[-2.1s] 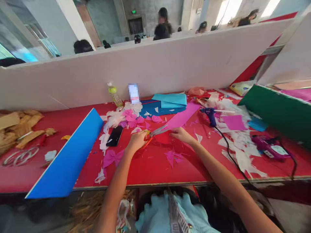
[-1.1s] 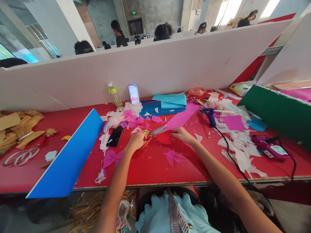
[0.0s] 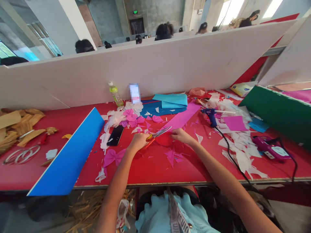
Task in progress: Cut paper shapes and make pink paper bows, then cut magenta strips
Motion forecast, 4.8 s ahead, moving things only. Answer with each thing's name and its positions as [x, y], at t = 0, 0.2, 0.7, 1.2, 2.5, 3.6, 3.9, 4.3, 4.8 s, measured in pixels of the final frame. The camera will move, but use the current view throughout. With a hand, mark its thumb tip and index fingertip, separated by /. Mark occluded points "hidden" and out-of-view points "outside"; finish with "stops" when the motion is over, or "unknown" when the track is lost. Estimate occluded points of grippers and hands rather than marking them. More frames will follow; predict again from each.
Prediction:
scissors with yellow and orange handles: [155, 135] [152, 131] [148, 131] [146, 132] hidden [152, 133] stops
red paper cutout: [164, 139] [164, 138] [164, 138] [163, 137] [163, 130] [169, 127] stops
left hand: [151, 139]/[149, 140] [149, 137]/[147, 136] [149, 133]/[150, 132] [158, 137]/[159, 136] unknown
right hand: [171, 137]/[173, 139] [171, 136]/[174, 138] [169, 135]/[173, 138] [168, 135]/[170, 137] [167, 132]/[169, 135] [174, 128]/[174, 133] stops

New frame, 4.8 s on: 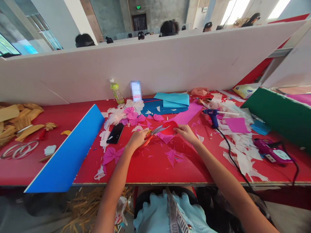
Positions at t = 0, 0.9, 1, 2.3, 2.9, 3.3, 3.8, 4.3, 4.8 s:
scissors with yellow and orange handles: [153, 133] [153, 132] [153, 132] [156, 138] stops
red paper cutout: [169, 127] [169, 127] [170, 128] [168, 135] stops
right hand: [174, 129]/[174, 133] [174, 129]/[174, 133] [175, 129]/[175, 133] [172, 129]/[170, 131] [171, 130]/[168, 131] [170, 130]/[168, 131] [171, 129]/[169, 131] [169, 129]/[167, 131] [172, 127]/[170, 130]

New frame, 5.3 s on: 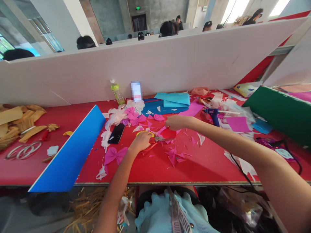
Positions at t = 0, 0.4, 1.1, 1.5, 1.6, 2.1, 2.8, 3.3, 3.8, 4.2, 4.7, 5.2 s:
scissors with yellow and orange handles: [157, 138] [157, 137] [152, 135] [146, 132] [146, 132] [146, 132] [146, 132] [151, 137] [152, 137] [149, 130] [152, 132] [152, 132]
red paper cutout: [169, 133] [170, 132] [169, 131] [164, 134] [164, 134] [164, 134] [164, 133] [172, 124] [175, 122] [175, 122] [173, 125] [171, 126]
left hand: [150, 141]/[153, 138] [150, 141]/[155, 136] [149, 139]/[149, 133] [158, 135]/[159, 137] [158, 135]/[158, 136] [156, 134]/[157, 137] [153, 133]/[155, 136] [147, 141]/[147, 136] [148, 146]/[146, 138] [149, 136]/[145, 133] [149, 137]/[149, 131] [151, 136]/[150, 132]
right hand: [173, 127]/[170, 130] [174, 125]/[172, 129] [173, 129]/[176, 132] [169, 133]/[171, 137] [169, 134]/[171, 137] [168, 135]/[171, 138] [169, 134]/[171, 137] [177, 126]/[178, 130] [179, 125]/[179, 128] [180, 124]/[179, 128] [177, 126]/[177, 130] [175, 127]/[175, 131]

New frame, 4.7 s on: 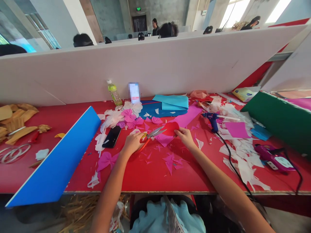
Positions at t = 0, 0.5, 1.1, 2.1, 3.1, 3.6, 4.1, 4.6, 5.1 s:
red paper cutout: [171, 129] [169, 130] [168, 131] [166, 132] [162, 138] stops
right hand: [175, 131]/[175, 134] [173, 132]/[173, 136] [173, 132]/[172, 136] [172, 133]/[172, 137] [168, 137]/[169, 140] stops

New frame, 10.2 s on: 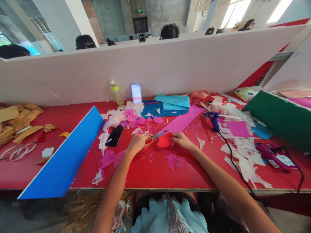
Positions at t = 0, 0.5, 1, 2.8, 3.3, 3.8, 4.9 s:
red paper cutout: [165, 140] [164, 140] [164, 139] [163, 142] [165, 143] [169, 146] [169, 148]
right hand: [170, 139]/[171, 142] [170, 139]/[171, 142] [170, 138]/[172, 141] [169, 140]/[172, 144] [171, 141]/[173, 144] [178, 142]/[179, 144] [178, 143]/[178, 145]

